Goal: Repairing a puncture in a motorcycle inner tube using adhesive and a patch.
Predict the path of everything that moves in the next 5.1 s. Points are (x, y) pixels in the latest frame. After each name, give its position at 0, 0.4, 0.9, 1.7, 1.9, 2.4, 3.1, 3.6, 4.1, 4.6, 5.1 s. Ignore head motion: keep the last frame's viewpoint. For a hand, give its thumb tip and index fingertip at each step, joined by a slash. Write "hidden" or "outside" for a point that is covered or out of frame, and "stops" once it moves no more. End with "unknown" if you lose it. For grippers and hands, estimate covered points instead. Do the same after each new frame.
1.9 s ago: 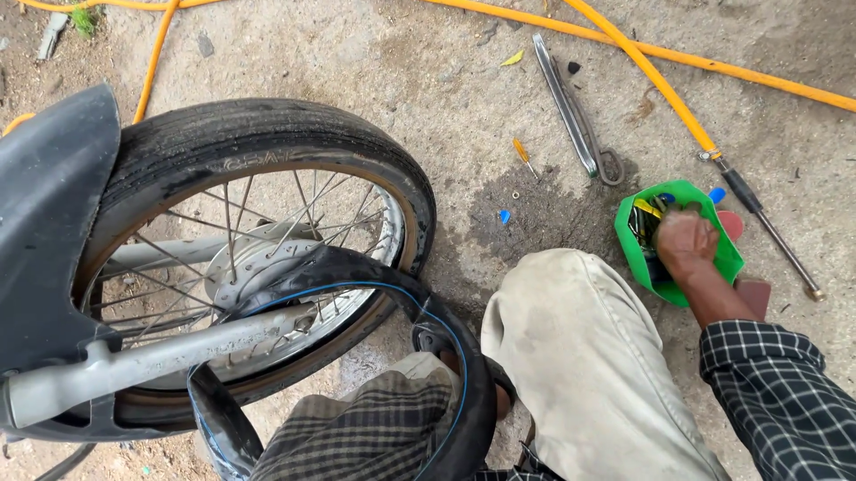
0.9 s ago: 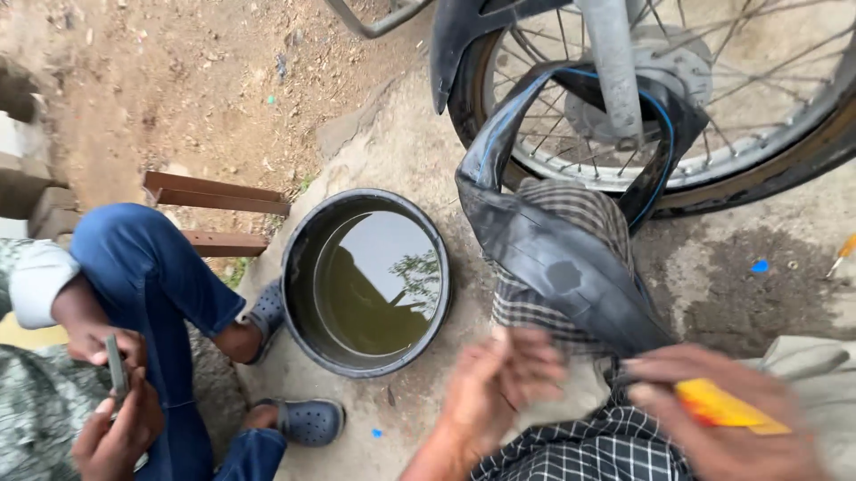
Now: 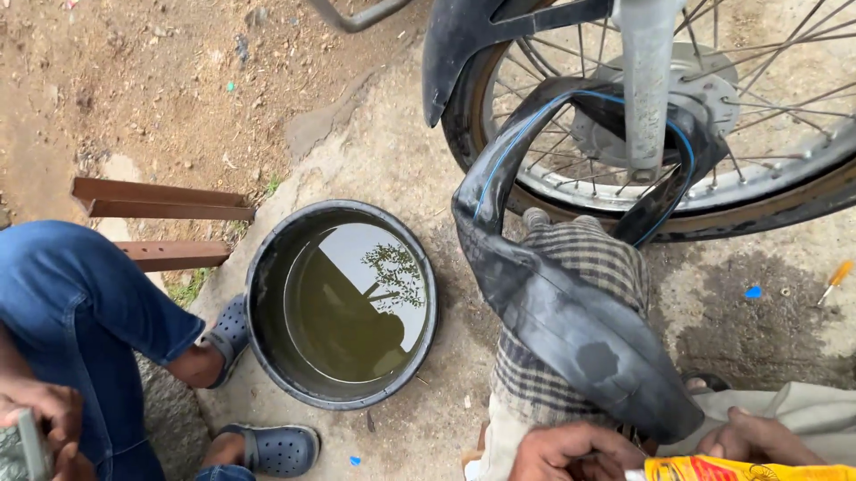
yellow adhesive tube: (742, 472) (742, 414) (713, 399) (693, 364) (690, 359) (690, 351) (707, 345) (703, 338) (691, 342) (689, 355) (794, 347)
small white cap: (635, 476) (601, 407) (580, 414) (565, 385) (566, 382) (575, 379) (552, 370) (541, 365) (538, 366) (541, 365) (536, 374)
left hand: (620, 477)/(627, 463) (616, 441)/(603, 411) (574, 430)/(567, 391) (559, 408)/(549, 359) (569, 402)/(556, 360) (572, 402)/(562, 356) (548, 381)/(544, 356) (539, 378)/(539, 355) (538, 379)/(535, 355) (538, 378)/(536, 354) (531, 383)/(537, 360)
right hand: (771, 439)/(751, 400) (773, 416)/(767, 382) (711, 410)/(701, 379) (689, 384)/(682, 355) (690, 380)/(680, 353) (692, 369)/(680, 345) (687, 361)/(687, 358) (680, 351)/(685, 340) (662, 358)/(672, 347) (654, 376)/(672, 354) (778, 368)/(766, 324)

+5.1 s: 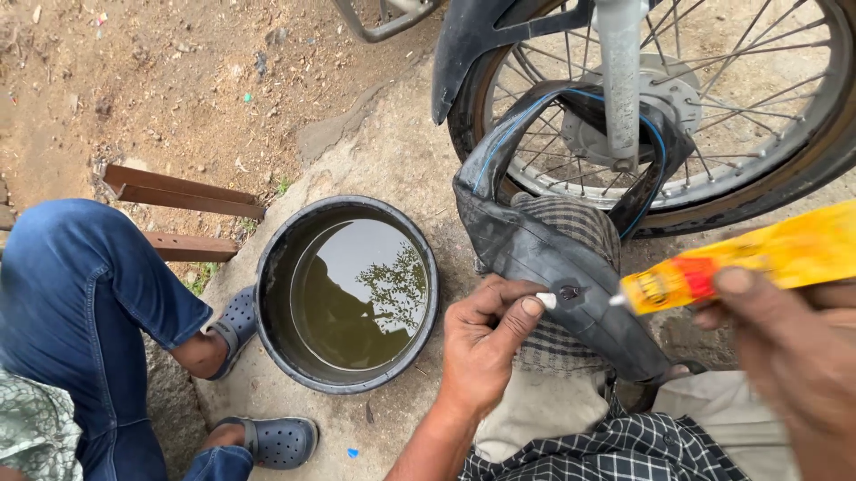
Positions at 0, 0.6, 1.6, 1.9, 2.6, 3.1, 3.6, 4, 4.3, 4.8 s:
yellow adhesive tube: (742, 262) (691, 306) (707, 309) (692, 301) (699, 307) (730, 311) outside hidden hidden hidden
small white cap: (546, 301) (571, 316) (587, 316) (580, 313) (585, 311) (611, 318) hidden hidden hidden hidden
black inner tube with blue stripe: (540, 257) (540, 257) (540, 257) (540, 257) (540, 257) (540, 257) (526, 258) (517, 259) (502, 255) (489, 250)
left hand: (543, 306)/(546, 292) (568, 319)/(567, 310) (589, 325)/(584, 316) (595, 343)/(586, 298) (595, 339)/(567, 280) (539, 335)/(534, 305) unknown
right hand: (731, 276)/(722, 247) (667, 314)/(671, 315) (686, 318)/(698, 298) (691, 313)/(684, 304) (692, 319)/(683, 314) (755, 326)/(760, 313) outside unknown

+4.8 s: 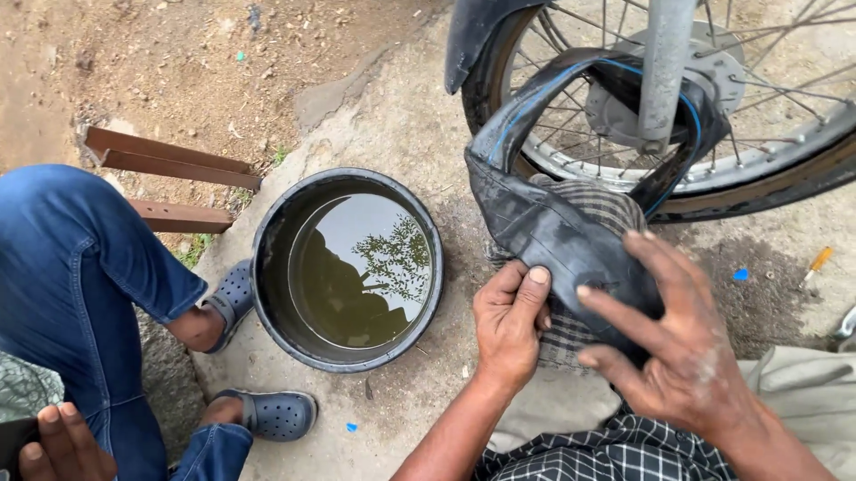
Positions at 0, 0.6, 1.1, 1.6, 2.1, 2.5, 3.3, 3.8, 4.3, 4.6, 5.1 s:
right hand: (580, 359)/(587, 294) (574, 350)/(582, 286) (577, 353)/(589, 291) (579, 351)/(590, 290) (580, 356)/(591, 296) (577, 347)/(590, 291) (583, 354)/(596, 295) (584, 348)/(596, 292) (575, 342)/(592, 287) (588, 333)/(609, 281) (577, 351)/(596, 300)

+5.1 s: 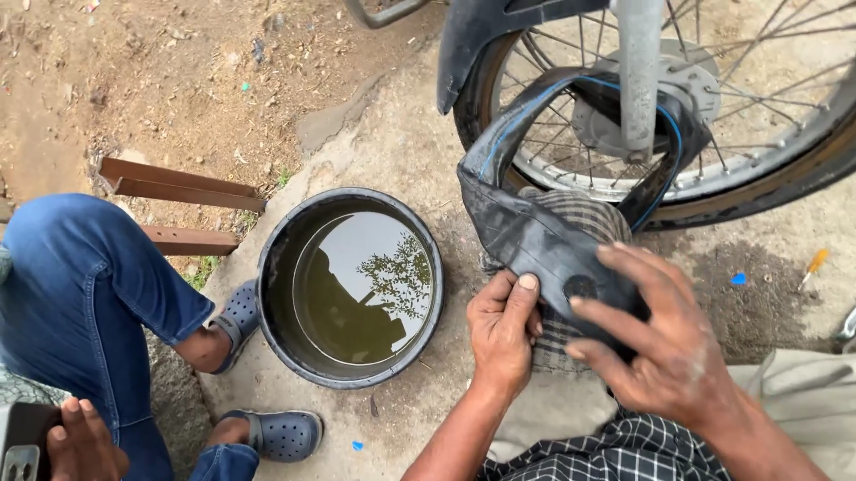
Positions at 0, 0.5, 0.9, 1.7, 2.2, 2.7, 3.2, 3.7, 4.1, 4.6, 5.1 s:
black inner tube with blue stripe: (552, 251) (553, 247) (551, 253) (548, 251) (548, 251) (553, 255) (541, 275) (546, 281) (549, 273) (560, 250) (547, 246)
left hand: (529, 276)/(534, 306) (529, 275)/(535, 304) (527, 277)/(534, 306) (525, 277)/(532, 304) (527, 277)/(532, 307) (529, 280)/(536, 309) (508, 293)/(513, 314) (507, 300)/(517, 322) (508, 287)/(511, 314) (537, 269)/(535, 298) (522, 268)/(526, 296)
right hand: (567, 345)/(581, 295) (574, 342)/(586, 286) (577, 341)/(589, 290) (561, 342)/(573, 288) (565, 344)/(577, 290) (573, 337)/(586, 283) (801, 205)/(842, 176) (777, 144)/outside (763, 169)/(784, 146) (554, 388)/(553, 330) (561, 406)/(560, 365)

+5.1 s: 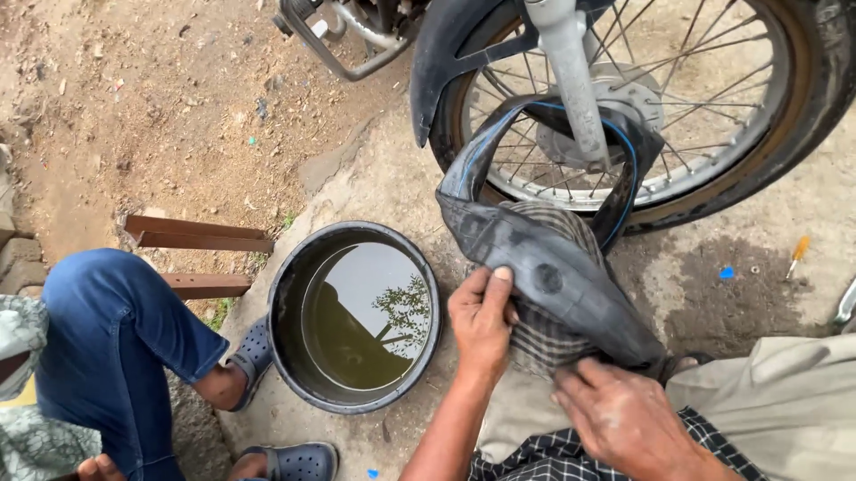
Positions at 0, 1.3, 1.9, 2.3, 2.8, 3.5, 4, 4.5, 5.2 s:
blue patch backing film: hidden (663, 369) (664, 371) (660, 370) (665, 367) (667, 354) (681, 376) (672, 372) (680, 241)
left hand: (506, 274)/(513, 300) (643, 366)/(645, 343) (648, 373)/(646, 342) (649, 374)/(648, 341) (661, 375)/(662, 364) (659, 359)/(655, 353) (660, 371)/(654, 346) (656, 368)/(652, 345) (633, 363)/(617, 341)
right hand: (557, 404)/(554, 365) (689, 387)/(698, 346) (667, 393)/(691, 347) (683, 393)/(698, 346) (683, 374)/(699, 341) (705, 377)/(723, 311) (697, 376)/(704, 329) (685, 386)/(708, 337) (713, 417)/(723, 401)

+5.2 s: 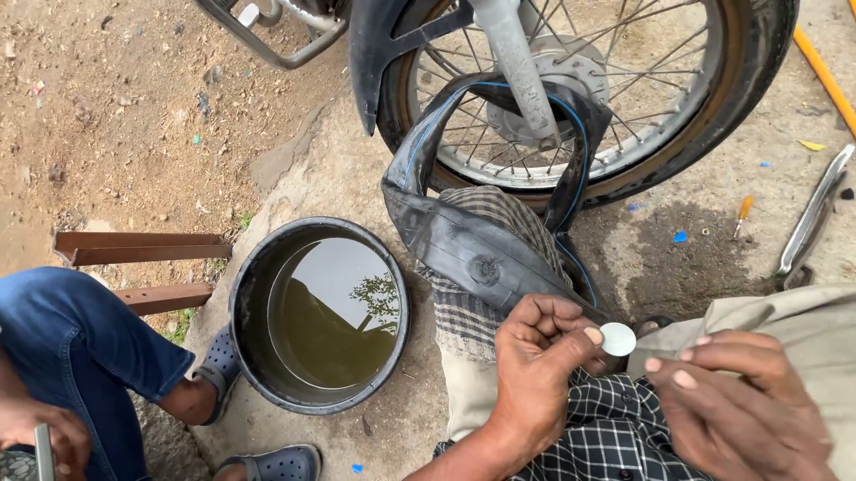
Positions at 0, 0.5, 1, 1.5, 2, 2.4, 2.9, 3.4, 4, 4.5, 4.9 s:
black inner tube with blue stripe: (468, 246) (468, 246) (471, 251) (465, 251) (467, 253) (467, 252) (466, 235) (476, 233) (473, 221) (735, 162) (783, 156)
round black repair patch: (617, 339) (631, 332) (518, 290) (505, 288) (503, 288) (499, 288) (488, 277) (500, 272) (495, 263) hidden hidden
blue patch backing film: (633, 207) (572, 234) hidden hidden hidden hidden hidden hidden hidden hidden hidden
left hand: (593, 333)/(577, 313) (528, 343)/(528, 341) (460, 282)/(474, 298) (462, 281)/(475, 296) (463, 283)/(476, 298) (462, 283)/(475, 299) (458, 255)/(454, 283) (465, 247)/(458, 277) (465, 238)/(465, 257) (758, 252)/(721, 214) (793, 431)/(726, 243)
right hand: (674, 377)/(680, 362) (653, 351)/(677, 311) (533, 283)/(528, 234) (520, 281)/(514, 234) (513, 280)/(508, 232) (514, 278)/(519, 217) (486, 269)/(504, 188) (487, 262)/(499, 188) (481, 259)/(496, 187) (743, 201)/(681, 182) (760, 227)/(710, 170)

